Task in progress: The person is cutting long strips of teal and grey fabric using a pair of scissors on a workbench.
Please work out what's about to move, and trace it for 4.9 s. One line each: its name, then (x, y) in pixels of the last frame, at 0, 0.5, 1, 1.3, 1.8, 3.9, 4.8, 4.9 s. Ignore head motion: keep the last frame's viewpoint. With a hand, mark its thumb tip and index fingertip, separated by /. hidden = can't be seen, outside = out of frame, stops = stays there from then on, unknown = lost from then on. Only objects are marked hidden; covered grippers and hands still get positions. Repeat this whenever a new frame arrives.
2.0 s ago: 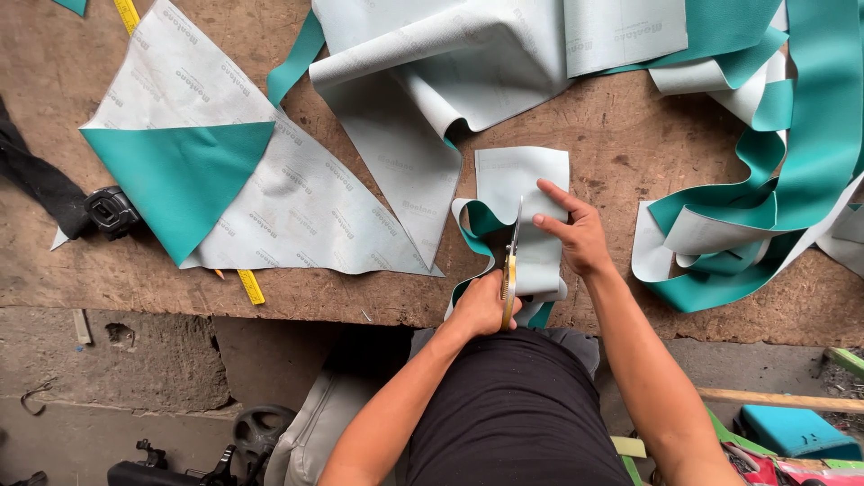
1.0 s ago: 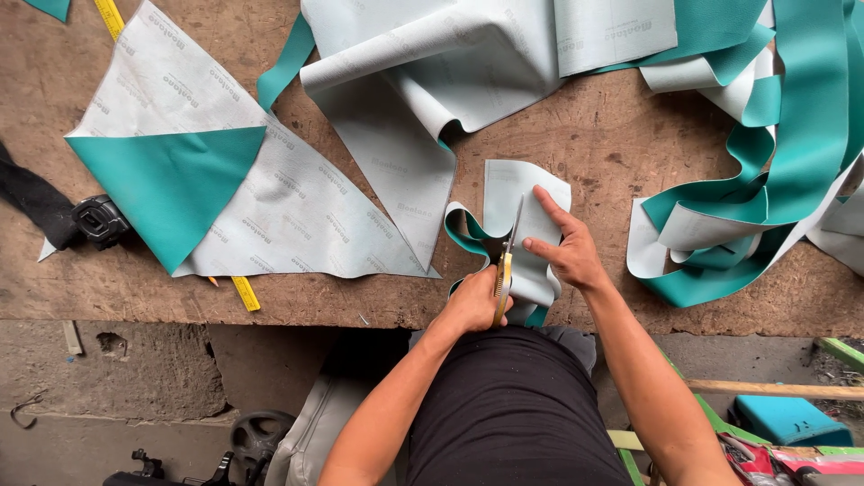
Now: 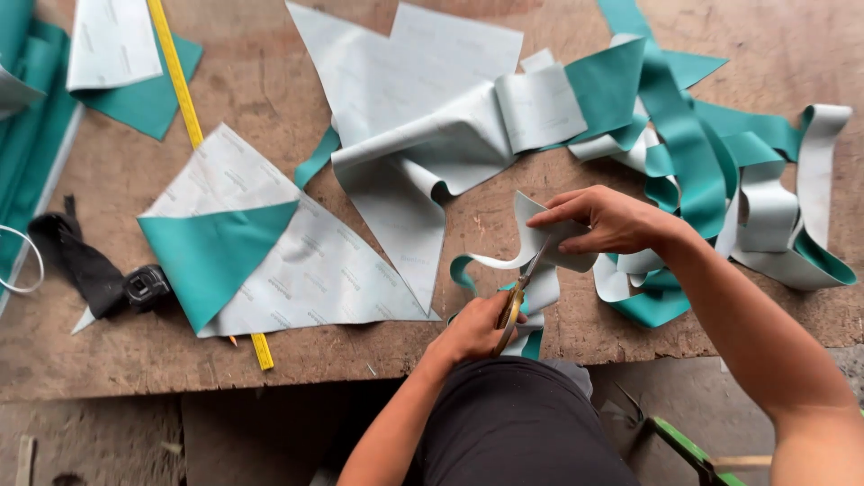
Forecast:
gold-handled scissors: (518, 292) (537, 287) (534, 294) (540, 300) (541, 291) (456, 282) (565, 229) (578, 217)
long teal and grey fabric strip: (553, 243) (577, 207) (579, 205) (585, 206) (588, 213) (814, 62) (748, 83) (748, 83)
tapered teal fabric strip: (475, 266) (459, 325) (456, 374) (455, 362) (456, 354) (483, 236) (580, 272) (600, 262)
left hand: (516, 330)/(514, 315) (540, 336)/(537, 311) (539, 342)/(530, 321) (539, 354)/(541, 320) (541, 338)/(539, 319) (460, 310)/(443, 294) (605, 277)/(582, 250) (614, 266)/(593, 236)
right hand: (565, 248)/(529, 222) (589, 264)/(530, 231) (601, 270)/(532, 226) (599, 273)/(531, 226) (601, 289)/(536, 230) outside (582, 305)/(576, 276) (596, 307)/(588, 270)

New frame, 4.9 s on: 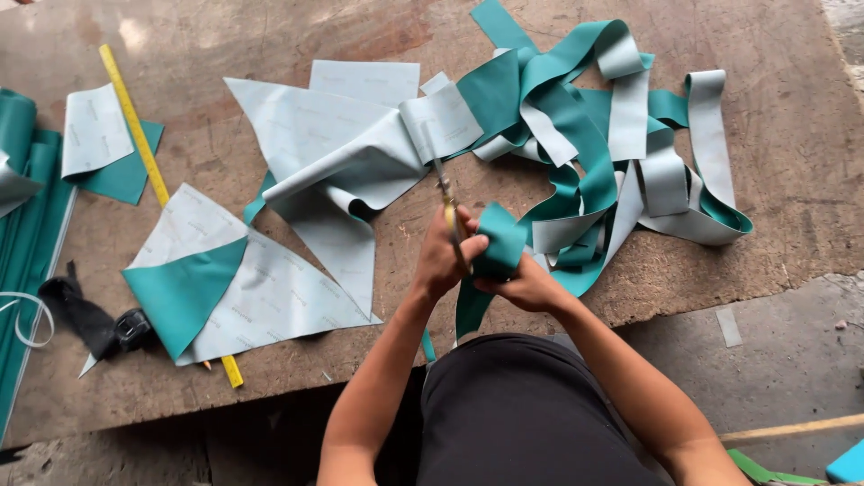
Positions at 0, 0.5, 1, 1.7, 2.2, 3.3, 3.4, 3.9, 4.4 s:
gold-handled scissors: (448, 205) (256, 40) (506, 320) (432, 310) (325, 228) (361, 298) (362, 296) (363, 299) (325, 288)
tapered teal fabric strip: (497, 243) (374, 104) (454, 265) (525, 279) (554, 245) (573, 255) stops
left hand: (485, 242)/(468, 219) (321, 29)/(283, 26) (433, 282)/(424, 252) (431, 333)/(436, 302) (348, 251)/(330, 245) (435, 337)/(426, 327) (438, 336)/(430, 324) (444, 326)/(440, 317) (426, 292)/(409, 290)
right hand: (474, 280)/(464, 249) (463, 291)/(456, 292) (481, 208)/(469, 196) (586, 260)/(581, 239) (663, 202)/(691, 177) (433, 263)/(424, 237) (434, 263)/(427, 234) (432, 270)/(427, 236) (459, 279)/(451, 261)

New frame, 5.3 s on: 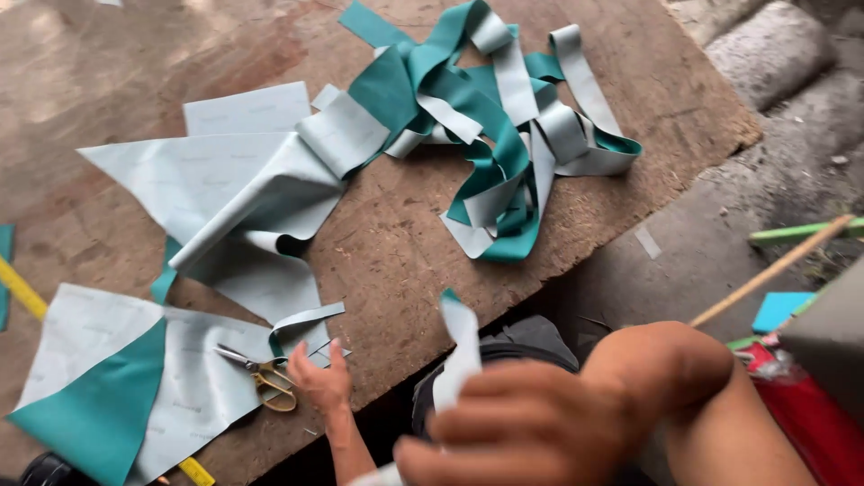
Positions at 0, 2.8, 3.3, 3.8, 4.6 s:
bunch of teal and grey fabric strips: (520, 149) (520, 149) (520, 149) (535, 147) (667, 183)
left hand: (334, 344)/(308, 341) outside outside (553, 191)/(558, 187) (683, 193)/(717, 159)

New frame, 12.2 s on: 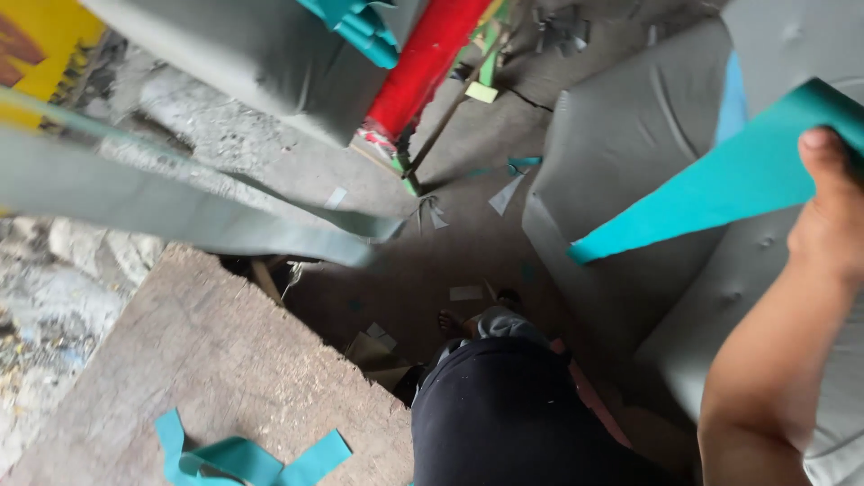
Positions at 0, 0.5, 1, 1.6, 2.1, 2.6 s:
bunch of teal and grey fabric strips: (736, 175) (753, 190) (744, 171) (501, 254) (496, 300) (499, 292)
right hand: (816, 133)/(837, 120) (824, 149)/(851, 156) (756, 131)/(802, 131) (506, 283)/(519, 278) (494, 299)/(488, 288) (492, 298)/(491, 293)

